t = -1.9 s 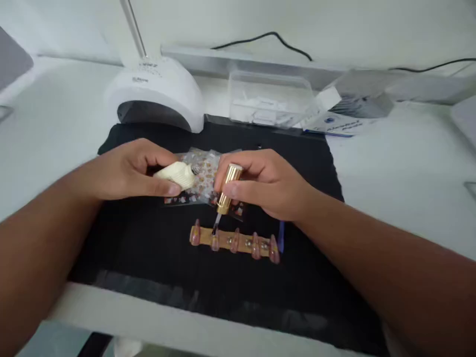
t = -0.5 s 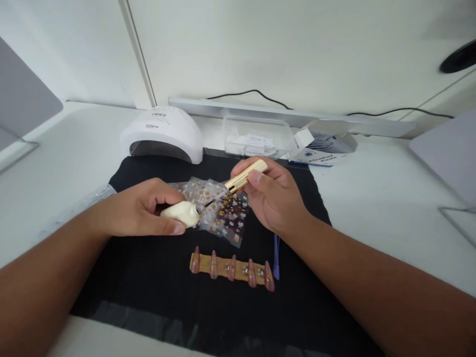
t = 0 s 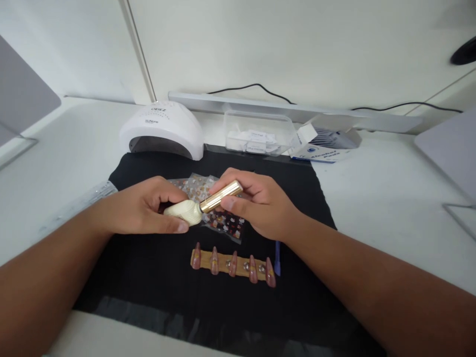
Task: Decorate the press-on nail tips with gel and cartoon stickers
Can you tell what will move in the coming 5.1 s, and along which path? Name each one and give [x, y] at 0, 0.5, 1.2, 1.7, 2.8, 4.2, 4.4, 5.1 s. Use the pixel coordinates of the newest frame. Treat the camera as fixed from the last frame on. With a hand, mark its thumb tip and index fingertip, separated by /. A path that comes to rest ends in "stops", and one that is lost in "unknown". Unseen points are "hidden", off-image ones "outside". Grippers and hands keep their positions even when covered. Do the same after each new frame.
gold gel brush cap: [221, 196] [246, 179] [226, 208] [228, 210] [249, 178] [225, 224] [221, 232] [222, 227]
right hand: [214, 202]/[211, 195] [240, 169]/[236, 177] [215, 206]/[222, 207] [216, 209]/[221, 211] [247, 170]/[240, 173] [212, 229]/[217, 229] [207, 241]/[217, 240] [209, 232]/[221, 235]

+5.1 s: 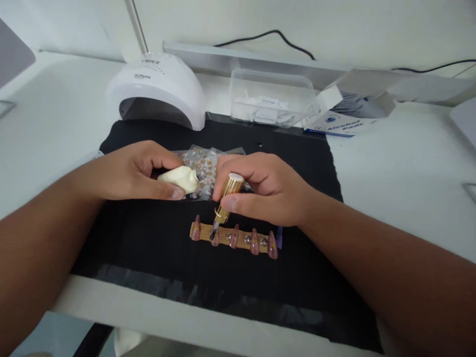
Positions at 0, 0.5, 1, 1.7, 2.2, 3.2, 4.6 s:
gold gel brush cap: [228, 198] [231, 195] [236, 188] [277, 137] [271, 141] [267, 145] [231, 201]
left hand: [184, 194]/[170, 196] [184, 193]/[169, 196] [185, 194]/[168, 196] [189, 201]/[166, 198] [189, 202]/[166, 199] [187, 197]/[168, 197] [185, 195]/[168, 197]
right hand: [214, 202]/[226, 207] [215, 198]/[225, 204] [223, 185]/[233, 194] [281, 121]/[262, 134] [272, 130]/[258, 137] [267, 128]/[251, 143] [219, 203]/[227, 209]

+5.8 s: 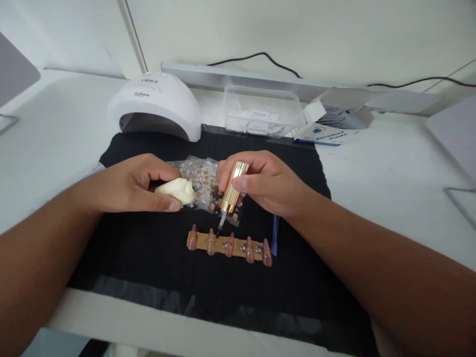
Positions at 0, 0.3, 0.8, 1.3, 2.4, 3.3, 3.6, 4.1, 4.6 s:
cream gel polish bottle: [177, 190] [178, 193] [179, 193] [179, 194] [174, 187] [174, 187] [174, 187] [175, 188] [184, 184]
gold gel brush cap: [234, 187] [249, 152] [248, 154] [231, 169] [225, 203] [226, 200] [226, 199] [229, 194] [254, 161]
left hand: [182, 204]/[161, 205] [183, 208]/[162, 207] [184, 209]/[161, 206] [184, 209]/[164, 206] [180, 203]/[166, 205] [179, 202]/[166, 204] [180, 203]/[167, 205] [180, 203]/[164, 205] [190, 201]/[180, 202]
right hand: [222, 185]/[224, 188] [247, 139]/[239, 148] [248, 143]/[234, 150] [221, 167]/[216, 167] [215, 203]/[220, 209] [214, 199]/[216, 204] [214, 198]/[218, 203] [218, 192]/[221, 196] [251, 150]/[239, 161]

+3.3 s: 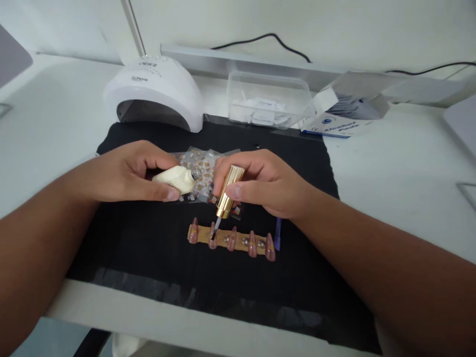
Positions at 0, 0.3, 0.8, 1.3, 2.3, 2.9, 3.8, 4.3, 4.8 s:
cream gel polish bottle: [175, 179] [175, 179] [176, 180] [186, 176] [190, 184] [191, 190] [187, 194] [184, 187] [182, 184]
gold gel brush cap: [230, 192] [230, 192] [233, 186] [262, 150] [286, 159] [281, 166] [277, 166] [258, 189] [249, 195]
left hand: [180, 194]/[166, 196] [181, 196]/[167, 197] [181, 196]/[165, 198] [191, 194]/[181, 195] [198, 203]/[182, 200] [198, 207]/[175, 204] [193, 210]/[172, 208] [188, 202]/[169, 201] [186, 199]/[172, 200]
right hand: [217, 191]/[219, 197] [217, 190]/[221, 196] [221, 184]/[225, 189] [260, 136]/[245, 151] [289, 155]/[267, 153] [285, 162]/[263, 159] [272, 155]/[261, 159] [248, 183]/[247, 192] [236, 192]/[241, 201]

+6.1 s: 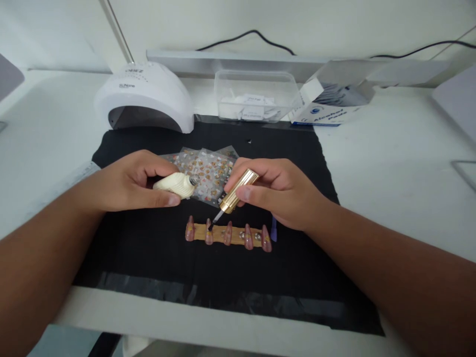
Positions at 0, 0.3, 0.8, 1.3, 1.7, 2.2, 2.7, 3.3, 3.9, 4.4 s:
cream gel polish bottle: [175, 184] [175, 185] [176, 187] [179, 190] [182, 195] [176, 192] [175, 189] [174, 187] [177, 174] [193, 168]
gold gel brush cap: [239, 191] [241, 190] [269, 157] [264, 160] [224, 181] [266, 162] [237, 203] [238, 206] [246, 198] [282, 166]
left hand: [180, 197]/[165, 200] [180, 198]/[164, 201] [183, 202]/[163, 201] [186, 206]/[163, 205] [187, 209]/[165, 207] [182, 206]/[159, 206] [182, 203]/[158, 202] [181, 201]/[157, 200] [186, 190]/[177, 193] [200, 178]/[197, 177]
right hand: [229, 191]/[228, 194] [231, 189]/[229, 193] [261, 149]/[255, 155] [266, 154]/[251, 155] [217, 186]/[211, 180] [260, 151]/[253, 162] [226, 200]/[229, 211] [226, 205]/[229, 214] [235, 195]/[232, 205] [286, 152]/[260, 168]

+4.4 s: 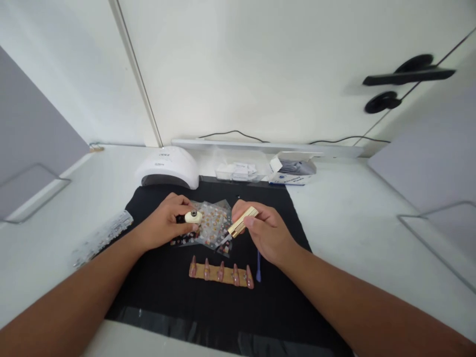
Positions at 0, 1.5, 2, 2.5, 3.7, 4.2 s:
gold gel brush cap: [242, 222] [266, 205] [267, 207] [267, 208] [255, 209] [255, 206]
wooden strip with bluish-purple nail tips: [97, 148] hidden hidden [107, 140] [90, 189] [80, 198]
left hand: [198, 225]/[196, 223] [121, 144]/[118, 137] unknown
right hand: [241, 216]/[233, 222] [267, 197]/[256, 206] unknown

